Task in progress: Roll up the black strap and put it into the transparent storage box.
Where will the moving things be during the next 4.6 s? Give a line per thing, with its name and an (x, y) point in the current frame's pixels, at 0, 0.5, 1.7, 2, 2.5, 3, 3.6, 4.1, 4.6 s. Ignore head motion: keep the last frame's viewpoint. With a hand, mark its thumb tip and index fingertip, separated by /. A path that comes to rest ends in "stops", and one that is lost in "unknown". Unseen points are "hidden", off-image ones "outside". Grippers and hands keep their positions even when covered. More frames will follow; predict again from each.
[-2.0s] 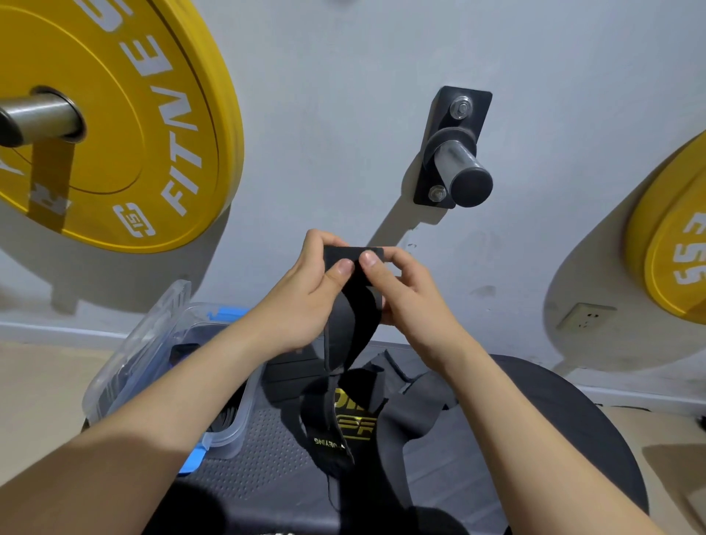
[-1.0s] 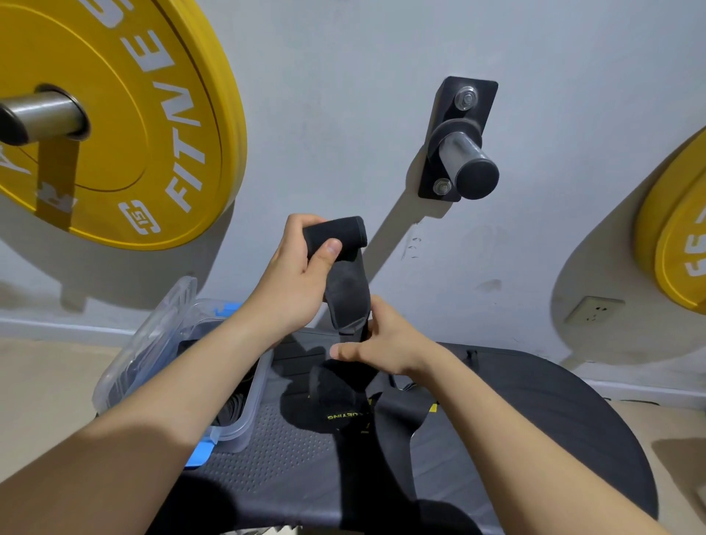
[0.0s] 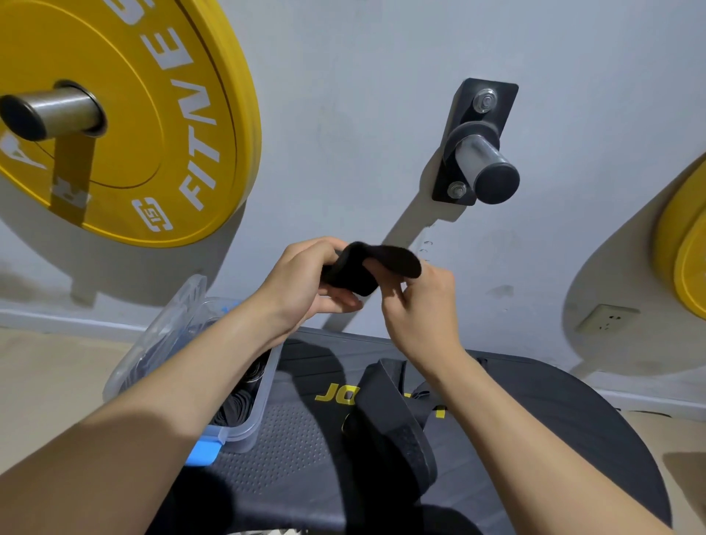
black wrist strap: (362, 268) (381, 255) (395, 269) (392, 273) (393, 255) (378, 265) (353, 262) (281, 277) (265, 302)
left hand: (332, 266)/(361, 267) (377, 249)/(371, 270) (372, 272)/(381, 284) (380, 275)/(377, 303) (403, 264)/(377, 277) (369, 281)/(370, 241) (345, 258)/(333, 275) (272, 260)/(278, 261) (229, 363)/(214, 359)
right hand: (386, 269)/(369, 256) (379, 258)/(376, 265) (417, 244)/(412, 233) (399, 252)/(394, 243) (402, 245)/(403, 244) (382, 254)/(369, 266) (358, 254)/(364, 270) (287, 266)/(291, 268) (267, 312)/(264, 290)

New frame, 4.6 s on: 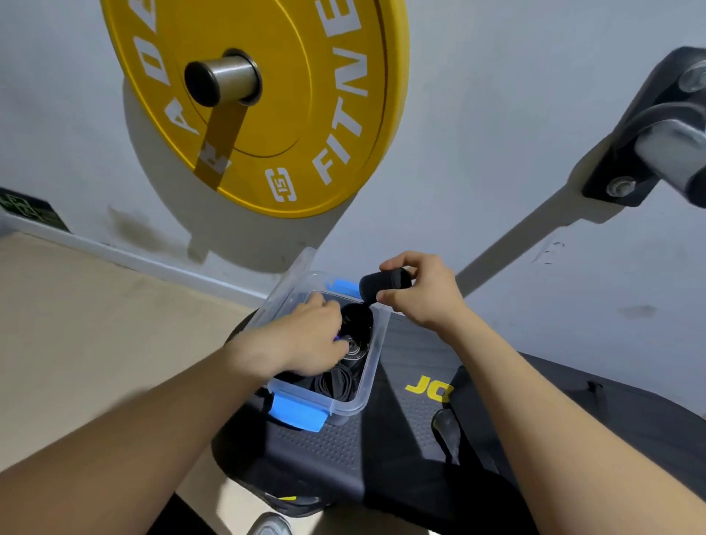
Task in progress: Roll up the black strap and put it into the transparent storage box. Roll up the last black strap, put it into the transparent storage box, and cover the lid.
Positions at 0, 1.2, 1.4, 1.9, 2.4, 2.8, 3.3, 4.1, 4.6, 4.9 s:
black wrist strap: (384, 285) (334, 322) (334, 324) (334, 328) (334, 330) (355, 322) (375, 324) (375, 324) hidden hidden
long black strap with yellow lettering: (469, 436) (469, 436) (469, 436) (469, 436) (469, 436) (469, 436) (482, 457) (479, 392) (466, 387) (469, 380)
left hand: (343, 340)/(328, 333) (330, 413)/(323, 353) (329, 414)/(322, 354) (334, 411)/(321, 353) (330, 410)/(318, 355) (337, 405)/(324, 366) (471, 474)/(464, 418) (538, 343)/(524, 347) (490, 351)/(487, 314) (483, 321)/(483, 317)
right hand: (383, 296)/(382, 273) (336, 324)/(327, 316) (338, 327)/(333, 323) (344, 330)/(330, 334) (341, 334)/(328, 328) (368, 320)/(349, 309) (561, 420)/(573, 439) (539, 329)/(531, 330) (537, 419)/(541, 438) (533, 384)/(537, 388)

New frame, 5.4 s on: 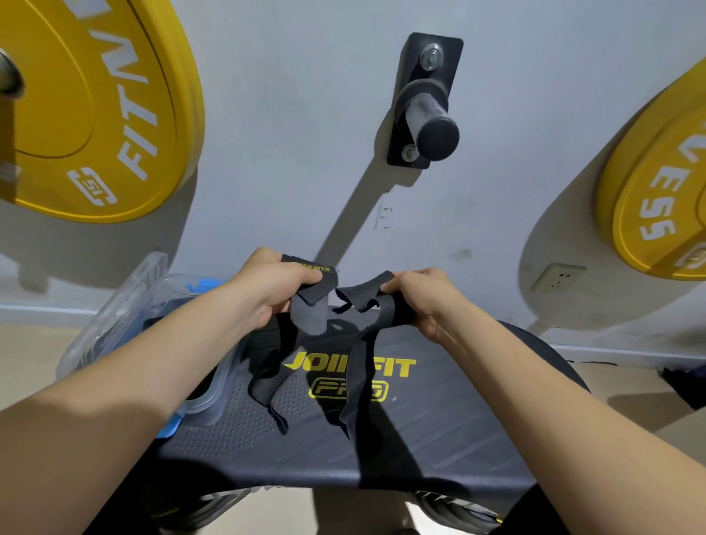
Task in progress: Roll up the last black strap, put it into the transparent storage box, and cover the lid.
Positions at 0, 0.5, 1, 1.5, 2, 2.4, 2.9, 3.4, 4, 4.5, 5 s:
long black strap with yellow lettering: (336, 309) (354, 297) (352, 289) (363, 314) (342, 351) (338, 353) (339, 354) (334, 354) (332, 309) (337, 332) (323, 332)
left hand: (320, 280)/(306, 274) (297, 289)/(332, 267) (325, 253)/(314, 275) (331, 298)/(339, 288) (324, 341)/(345, 332) (327, 333)/(323, 332) (345, 341)/(335, 339) (323, 327)/(318, 338) (327, 276)/(300, 272) (332, 259)/(334, 269) (345, 300)/(333, 312)
right hand: (386, 297)/(383, 291) (349, 245)/(366, 256) (395, 267)/(399, 250) (407, 281)/(395, 288) (360, 333)/(371, 333) (349, 332)/(350, 320) (343, 328)/(353, 308) (341, 346)/(359, 343) (335, 294)/(366, 317) (329, 314)/(314, 331) (387, 242)/(380, 245)

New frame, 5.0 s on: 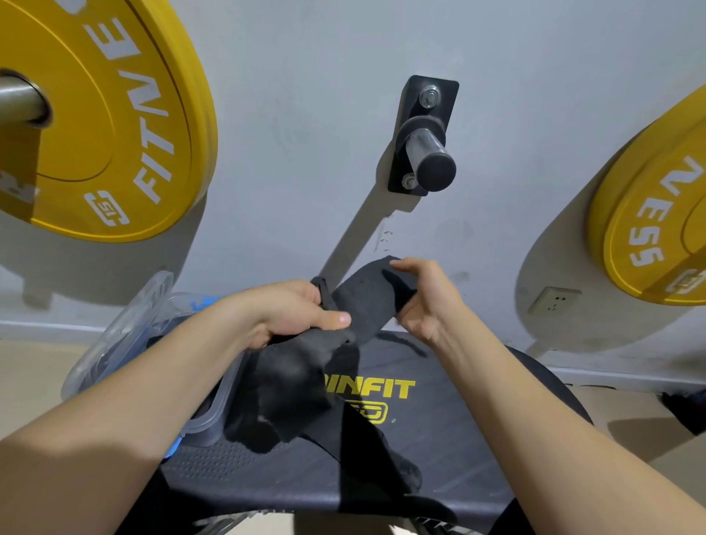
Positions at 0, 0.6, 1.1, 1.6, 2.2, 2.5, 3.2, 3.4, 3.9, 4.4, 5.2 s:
long black strap with yellow lettering: (325, 353) (348, 362) (326, 358) (324, 361) (326, 365) (329, 365) (330, 364) (330, 364) (333, 357) (337, 366) (333, 357)
left hand: (347, 321)/(335, 332) (327, 260)/(341, 281) (343, 267)/(354, 258) (341, 268)/(351, 267) (349, 284)/(356, 267) (350, 255)/(353, 267) (346, 277)/(352, 258) (350, 264)/(360, 272) (343, 267)/(352, 263) (346, 254)/(360, 266) (346, 270)/(355, 252)
right hand: (388, 266)/(381, 268) (355, 281)/(355, 275) (362, 261)/(369, 258) (356, 273)/(364, 268) (358, 282)/(360, 285) (359, 276)/(361, 278) (353, 283)/(359, 287) (355, 282)/(366, 279) (368, 272)/(377, 271) (365, 260)/(364, 262) (368, 258)/(364, 270)

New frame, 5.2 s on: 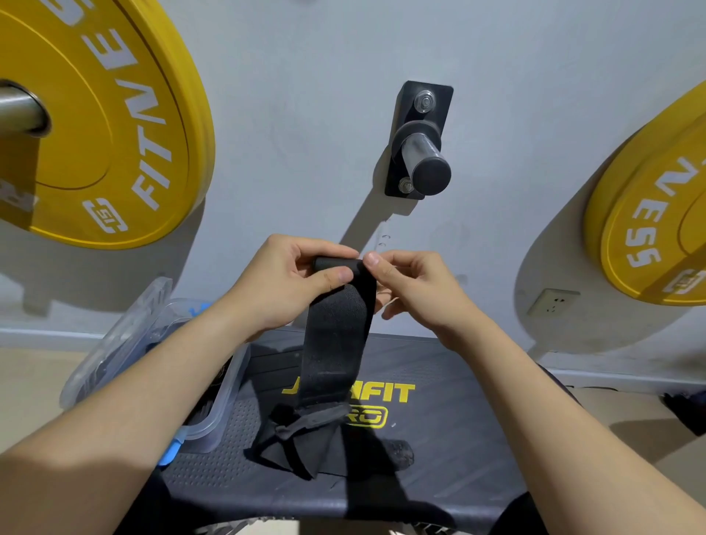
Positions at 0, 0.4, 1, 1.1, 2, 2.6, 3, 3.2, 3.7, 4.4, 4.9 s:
long black strap with yellow lettering: (331, 362) (330, 359) (336, 346) (334, 339) (330, 331) (323, 315) (335, 314) (332, 315) (338, 306) (332, 299) (338, 300)
left hand: (343, 275)/(352, 256) (342, 277)/(352, 271) (343, 271)/(347, 260) (343, 264)/(354, 258) (339, 259)/(347, 251) (324, 241)/(327, 247) (338, 265)/(348, 241) (334, 277)/(349, 246) (340, 277)/(346, 265) (341, 278)/(343, 242) (342, 266)/(348, 243)
right hand: (365, 262)/(361, 274) (360, 268)/(363, 272) (361, 270)/(358, 261) (360, 264)/(357, 253) (361, 257)/(357, 246) (355, 343)/(339, 296) (337, 294)/(340, 283) (337, 285)/(342, 269) (352, 253)/(370, 252) (348, 270)/(356, 254) (357, 252)/(355, 254)

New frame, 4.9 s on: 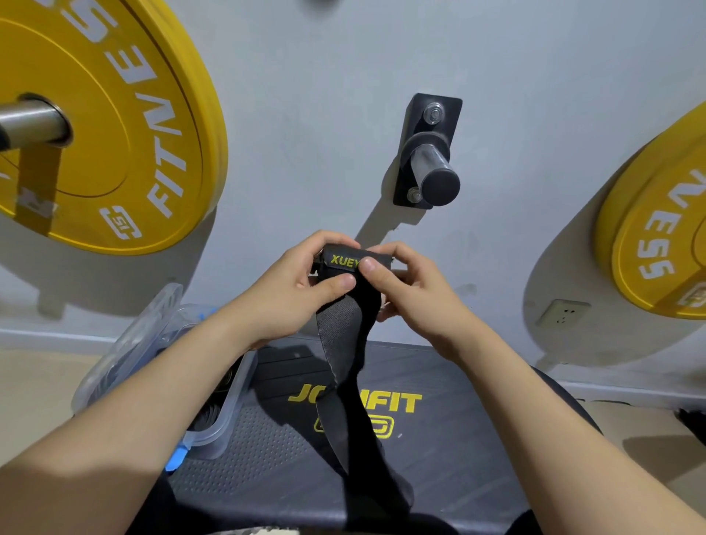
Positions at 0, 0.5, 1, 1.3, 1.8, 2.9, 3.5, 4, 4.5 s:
long black strap with yellow lettering: (346, 309) (352, 316) (351, 310) (349, 310) (366, 305) (359, 315) (350, 288) (350, 297) (348, 303)
left hand: (350, 275)/(357, 253) (356, 274)/(348, 250) (343, 246)/(345, 253) (354, 267)/(344, 250) (348, 279)/(343, 253) (352, 278)/(343, 256) (345, 255)/(332, 245) (348, 272)/(335, 247) (344, 258)/(335, 243)
right hand: (366, 261)/(364, 264) (361, 292)/(353, 276) (358, 266)/(360, 249) (363, 254)/(341, 267) (360, 259)/(351, 291) (356, 300)/(353, 306) (354, 287)/(352, 305) (349, 281)/(349, 300) (344, 283)/(345, 290)

